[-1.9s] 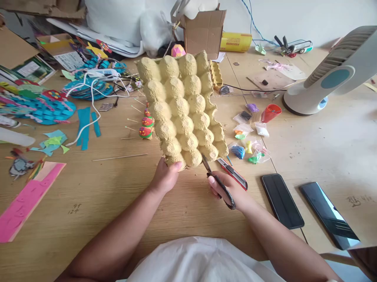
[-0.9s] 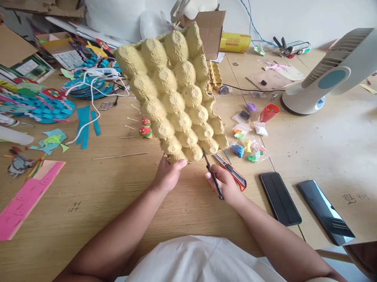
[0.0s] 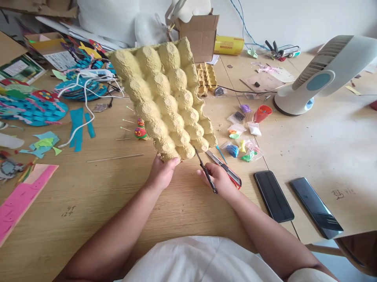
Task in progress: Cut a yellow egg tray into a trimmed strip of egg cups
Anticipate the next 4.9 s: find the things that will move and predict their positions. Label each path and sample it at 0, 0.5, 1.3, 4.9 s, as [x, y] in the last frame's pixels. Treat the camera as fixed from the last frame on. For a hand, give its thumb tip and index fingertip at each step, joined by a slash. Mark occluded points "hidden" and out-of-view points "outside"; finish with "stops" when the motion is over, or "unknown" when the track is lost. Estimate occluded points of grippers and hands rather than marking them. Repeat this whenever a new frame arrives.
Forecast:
large yellow egg tray: [166, 102] [170, 99] [178, 87] [169, 99]
black-handled scissors: [206, 172] [211, 178] [212, 179] [210, 175]
left hand: [180, 157]/[178, 145] [178, 161]/[178, 147] [184, 169]/[181, 158] [185, 159]/[182, 151]

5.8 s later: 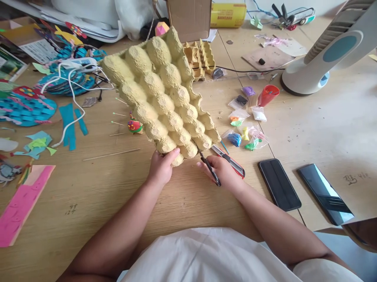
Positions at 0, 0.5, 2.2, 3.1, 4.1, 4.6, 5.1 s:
large yellow egg tray: [164, 99] [162, 92] [144, 69] hidden [139, 70] [150, 73] [160, 86]
left hand: [180, 148]/[177, 139] [178, 150]/[177, 139] [181, 154]/[176, 151] unknown
right hand: [195, 165]/[209, 172] [197, 166]/[212, 174] [198, 169]/[215, 173] stops

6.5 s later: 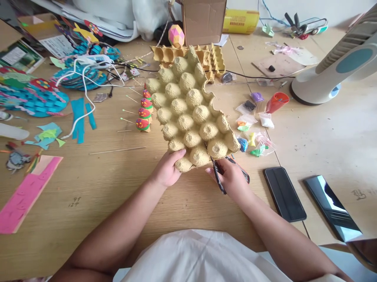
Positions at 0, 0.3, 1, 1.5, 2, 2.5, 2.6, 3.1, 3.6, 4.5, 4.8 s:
large yellow egg tray: [191, 111] [199, 119] [203, 124] [202, 125] [199, 127] [201, 123] [200, 121] [177, 104] [199, 115] [213, 134] [211, 138]
black-handled scissors: [217, 175] [219, 178] [215, 179] [210, 178] [207, 175] [215, 182] [216, 184] [208, 177] [211, 196] stops
left hand: [187, 149]/[190, 138] [186, 150]/[190, 148] [188, 151]/[192, 149] [187, 148]/[191, 146] [184, 145]/[188, 144] [184, 148]/[191, 143] [182, 150]/[190, 144] [177, 144]/[180, 134] [185, 157]/[188, 150] [191, 161]/[198, 153] [188, 162]/[196, 155]
right hand: [207, 167]/[219, 173] [210, 166]/[216, 169] [208, 168]/[222, 176] [204, 169]/[214, 172] [205, 165]/[217, 171] [207, 171]/[219, 179] [209, 170]/[218, 177] [212, 180]/[218, 177] [240, 147]/[232, 136] [217, 164]/[218, 149] [218, 165]/[217, 149]

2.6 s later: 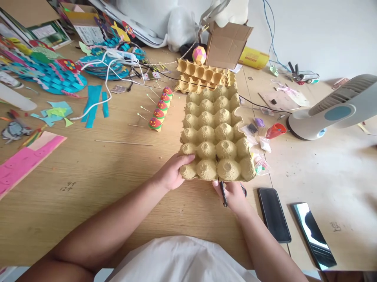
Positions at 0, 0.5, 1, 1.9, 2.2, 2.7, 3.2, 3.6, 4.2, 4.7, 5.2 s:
large yellow egg tray: [216, 134] [196, 115] [213, 128] [222, 147] [220, 150] [219, 147] [218, 151] [218, 151] [217, 153] [216, 156] [219, 153]
black-handled scissors: [223, 193] [211, 186] [215, 203] [215, 203] [215, 203] [215, 203] [215, 203] [215, 203] hidden hidden hidden
left hand: [195, 156]/[201, 152] [188, 149]/[191, 141] [194, 162]/[196, 157] [199, 167]/[205, 161] [196, 168]/[202, 163] [198, 173]/[206, 161] [192, 172]/[202, 165] [190, 174]/[201, 165] [189, 174]/[201, 166] [188, 173]/[202, 170] [190, 175]/[203, 170]
right hand: [211, 180]/[218, 188] [210, 189]/[216, 188] [245, 164]/[237, 152] [222, 175]/[222, 161] [223, 176]/[222, 161] [220, 177]/[221, 164] [223, 178]/[221, 162] [223, 179]/[221, 162] [226, 180]/[223, 164] stops

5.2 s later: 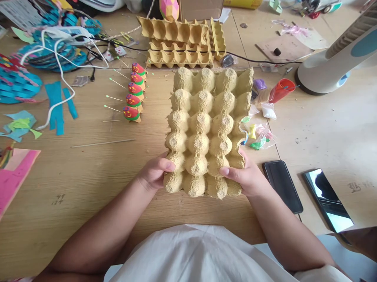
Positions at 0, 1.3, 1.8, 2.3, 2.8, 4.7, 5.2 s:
large yellow egg tray: [207, 133] [210, 132] [205, 139] [207, 137] [206, 139] [203, 152] [204, 152]
left hand: [175, 167]/[193, 156] [189, 164]/[196, 145] [184, 167]/[195, 149] [187, 164]/[196, 149] [185, 165]/[196, 151] [188, 155]/[195, 141] [187, 156]/[194, 143]
right hand: [219, 168]/[216, 146] [220, 158]/[216, 139] [217, 161]/[214, 143] [217, 160]/[212, 140] [217, 160]/[212, 142] [214, 151]/[209, 144] [217, 152]/[210, 140]

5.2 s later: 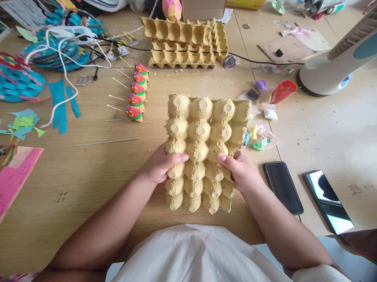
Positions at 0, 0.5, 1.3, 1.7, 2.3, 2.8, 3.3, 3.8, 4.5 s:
large yellow egg tray: [206, 152] [206, 152] [204, 156] [191, 166] [194, 170] stops
left hand: [189, 156]/[196, 143] [188, 157]/[196, 144] [178, 144]/[192, 138] [165, 113]/[179, 107] [171, 118]/[183, 101] [173, 122]/[188, 101] [170, 123]/[187, 102] [168, 123]/[186, 102] [164, 124]/[184, 102]
right hand: [218, 153]/[212, 140] [220, 153]/[213, 140] [227, 141]/[233, 118] [226, 141]/[227, 115] [212, 116]/[212, 112] [210, 113]/[213, 110] [210, 113]/[220, 102] [211, 113]/[220, 102] [216, 114]/[217, 104]

